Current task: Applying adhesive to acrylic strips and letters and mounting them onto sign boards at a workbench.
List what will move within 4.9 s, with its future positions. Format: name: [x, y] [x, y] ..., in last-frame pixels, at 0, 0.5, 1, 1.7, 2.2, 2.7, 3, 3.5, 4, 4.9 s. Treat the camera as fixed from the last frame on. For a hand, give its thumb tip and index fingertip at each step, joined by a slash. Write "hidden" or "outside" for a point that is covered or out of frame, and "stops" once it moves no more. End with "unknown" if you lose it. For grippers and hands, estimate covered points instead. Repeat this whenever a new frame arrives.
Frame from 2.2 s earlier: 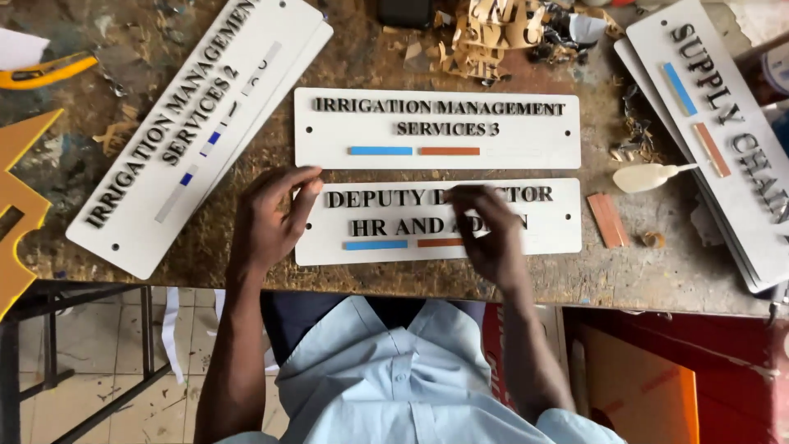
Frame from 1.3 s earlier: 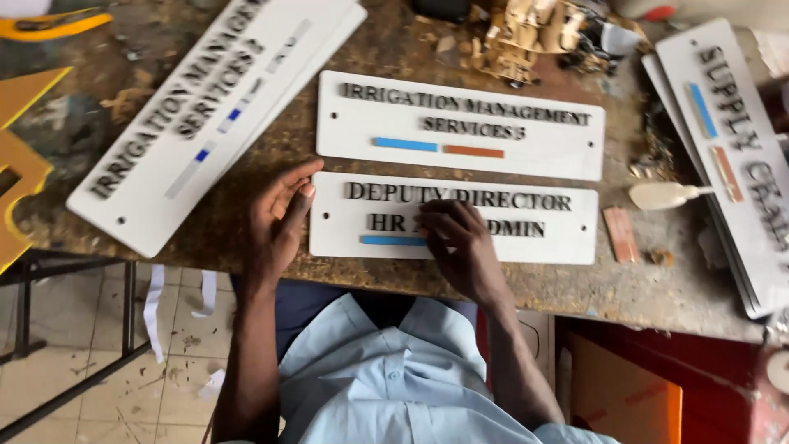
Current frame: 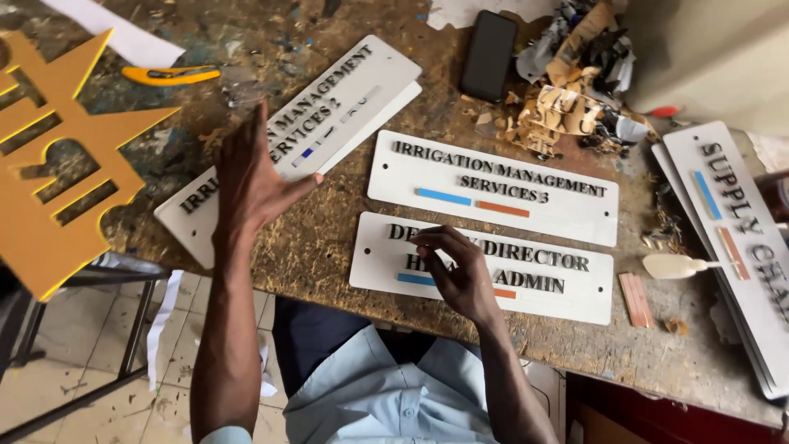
white "Irrigation Management Services 2" sign: [286, 148] [453, 208] [492, 258] [496, 243] [485, 246] stops
grey backing film strip: hidden [389, 234] hidden hidden [428, 251] hidden hidden hidden hidden hidden
backing film strip with blue and black marks: [313, 148] [462, 226] [493, 275] [493, 268] stops
backing film strip with black curved marks: [361, 105] [539, 218] [554, 292] [547, 281] stops
left hand: [321, 181]/[262, 101] [441, 259]/[460, 164] [471, 297]/[517, 218] [458, 269]/[476, 221] [418, 273]/[409, 216] [417, 269]/[408, 215] [416, 269]/[409, 215] [416, 271]/[406, 214] stops
right hand: [417, 249]/[408, 243] [520, 250]/[506, 229] [548, 306]/[523, 311] [482, 300]/[474, 292] [414, 251]/[409, 252] [405, 257]/[403, 254] [413, 254]/[403, 254] [413, 256]/[403, 256] [414, 259]/[407, 260] [404, 257]/[403, 254]

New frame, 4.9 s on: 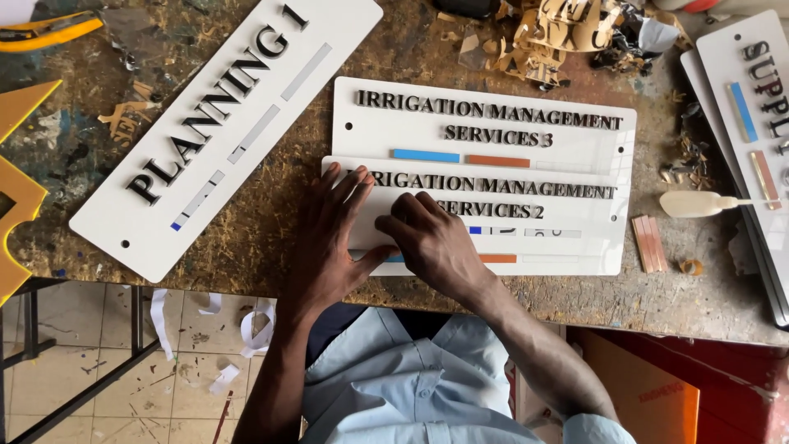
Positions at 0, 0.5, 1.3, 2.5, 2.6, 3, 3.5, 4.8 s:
left hand: [402, 252]/[375, 181] [403, 251]/[378, 184] [465, 253]/[477, 192] stops
right hand: [386, 233]/[385, 230] [454, 225]/[453, 228] [471, 230]/[463, 229] [480, 232]/[470, 234] [476, 229]/[466, 230] [479, 233]/[469, 233] [481, 235]/[469, 236] [476, 231]/[462, 232]

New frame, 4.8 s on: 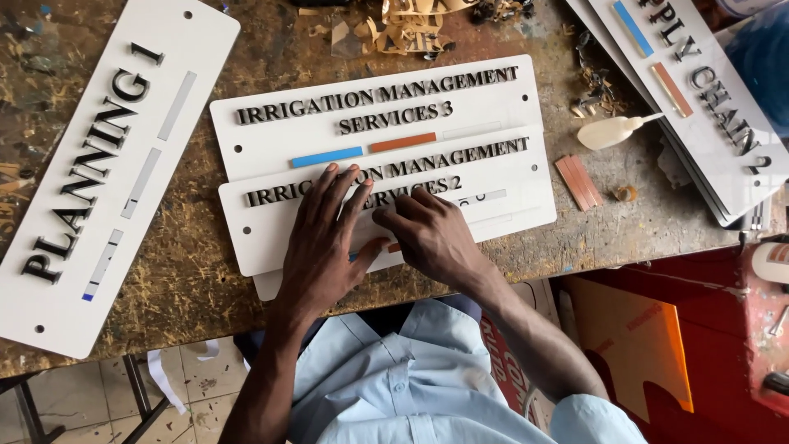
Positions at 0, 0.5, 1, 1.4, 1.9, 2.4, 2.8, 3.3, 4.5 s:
backing film strip with blue and black marks: [407, 215] [407, 215] [407, 215] [396, 218] [580, 183] [478, 225] [453, 223] [458, 226] hidden
left hand: [390, 243]/[373, 182] [392, 241]/[374, 182] [393, 243]/[375, 182] [392, 243]/[374, 181] [391, 243]/[374, 182] [476, 254]/[483, 219] [449, 234]/[451, 228] [454, 232]/[458, 232] [435, 228]/[436, 210]
right hand: [391, 218]/[378, 223] [391, 220]/[387, 228] [389, 223]/[381, 223] [388, 218]/[382, 225] [586, 193]/[586, 189] [479, 234]/[472, 230] [458, 239]/[449, 232] [468, 239]/[460, 218] [464, 208]/[456, 208]

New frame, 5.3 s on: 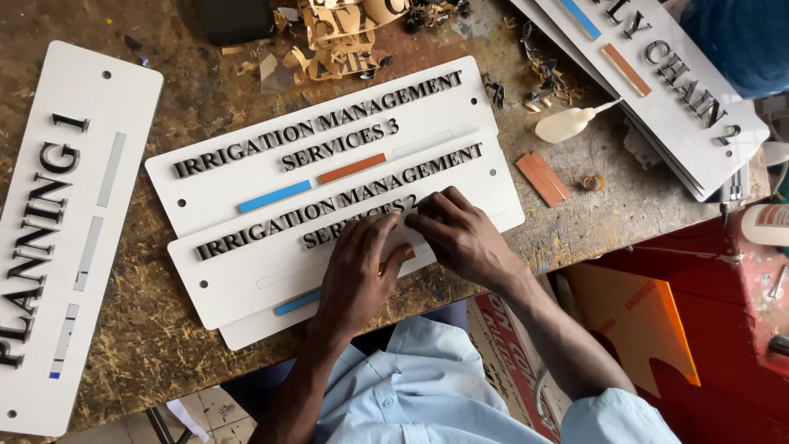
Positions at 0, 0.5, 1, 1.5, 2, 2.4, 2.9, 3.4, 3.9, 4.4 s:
backing film strip with black curved marks: hidden hidden hidden [560, 159] [542, 127] [545, 129] [533, 126] hidden hidden hidden
left hand: [412, 247]/[402, 213] [413, 249]/[403, 217] [415, 249]/[403, 209] [412, 251]/[407, 226] [409, 250]/[405, 225] [409, 249]/[405, 225] [409, 249]/[405, 227] [391, 268]/[390, 246] [221, 330]/[195, 310] [148, 409]/[112, 316]
right hand: [423, 225]/[406, 224] [430, 229]/[416, 228] [419, 221]/[417, 223] [587, 174]/[579, 164] [551, 126]/[547, 118] [549, 126]/[576, 118] [556, 133]/[562, 127] [479, 155]/[475, 152] [209, 362]/[193, 360] [143, 396]/[112, 332]

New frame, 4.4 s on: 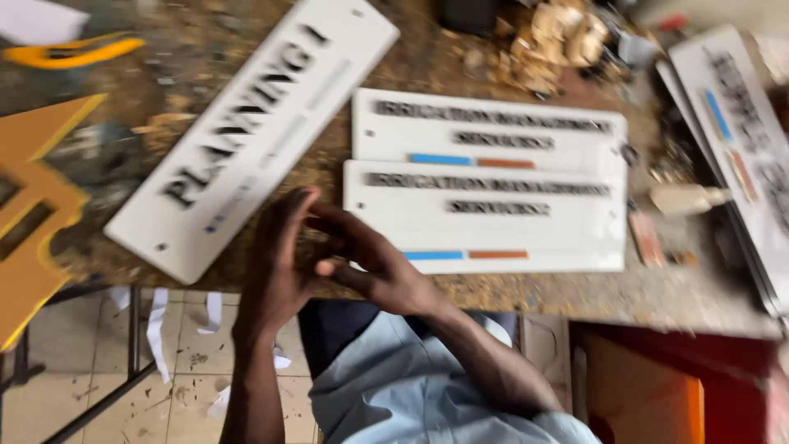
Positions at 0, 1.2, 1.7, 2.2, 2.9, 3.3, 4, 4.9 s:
white "Planning 1" sign: [253, 130] [271, 121] [464, 172] [492, 206] [495, 204] [494, 202] [497, 201] [496, 208]
left hand: [332, 278]/[315, 195] [278, 209]/[201, 155] [417, 248]/[398, 167] [460, 255]/[472, 176] [468, 254]/[464, 170] [467, 250]/[466, 169] [475, 248]/[468, 168] [468, 251]/[471, 173]
right hand: [320, 269]/[313, 207] [274, 250]/[298, 175] [466, 256]/[462, 242] [517, 257]/[509, 249] [492, 227]/[497, 177] [488, 231]/[494, 178] [464, 238]/[475, 188] [499, 236]/[517, 189]

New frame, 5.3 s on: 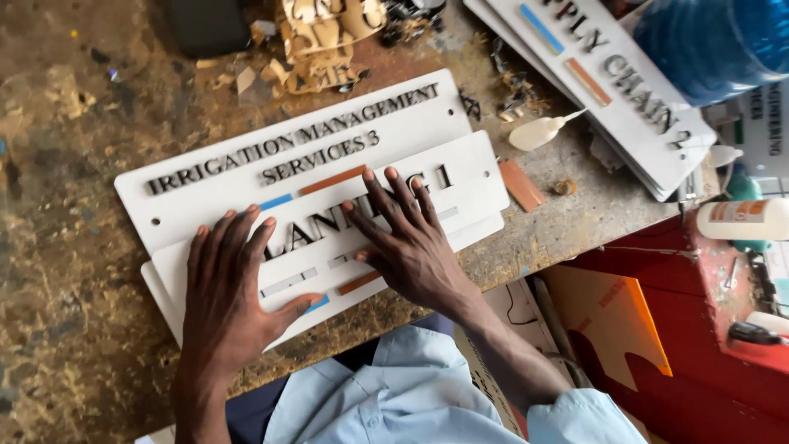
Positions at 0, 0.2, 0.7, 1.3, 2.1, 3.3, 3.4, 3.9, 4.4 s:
left hand: [317, 296]/[270, 219] [317, 297]/[272, 220] [317, 297]/[276, 223] [318, 297]/[273, 222] [317, 295]/[278, 224] [316, 303]/[261, 218] [309, 312]/[250, 227] [267, 326]/[182, 246] [253, 324]/[170, 245]
right hand: [355, 257]/[347, 202] [378, 257]/[368, 220] [366, 240]/[367, 182] [398, 240]/[397, 190] [414, 214]/[418, 161] [446, 235]/[447, 234] [443, 230]/[447, 204] [445, 206]/[447, 177] [281, 304]/[257, 251]

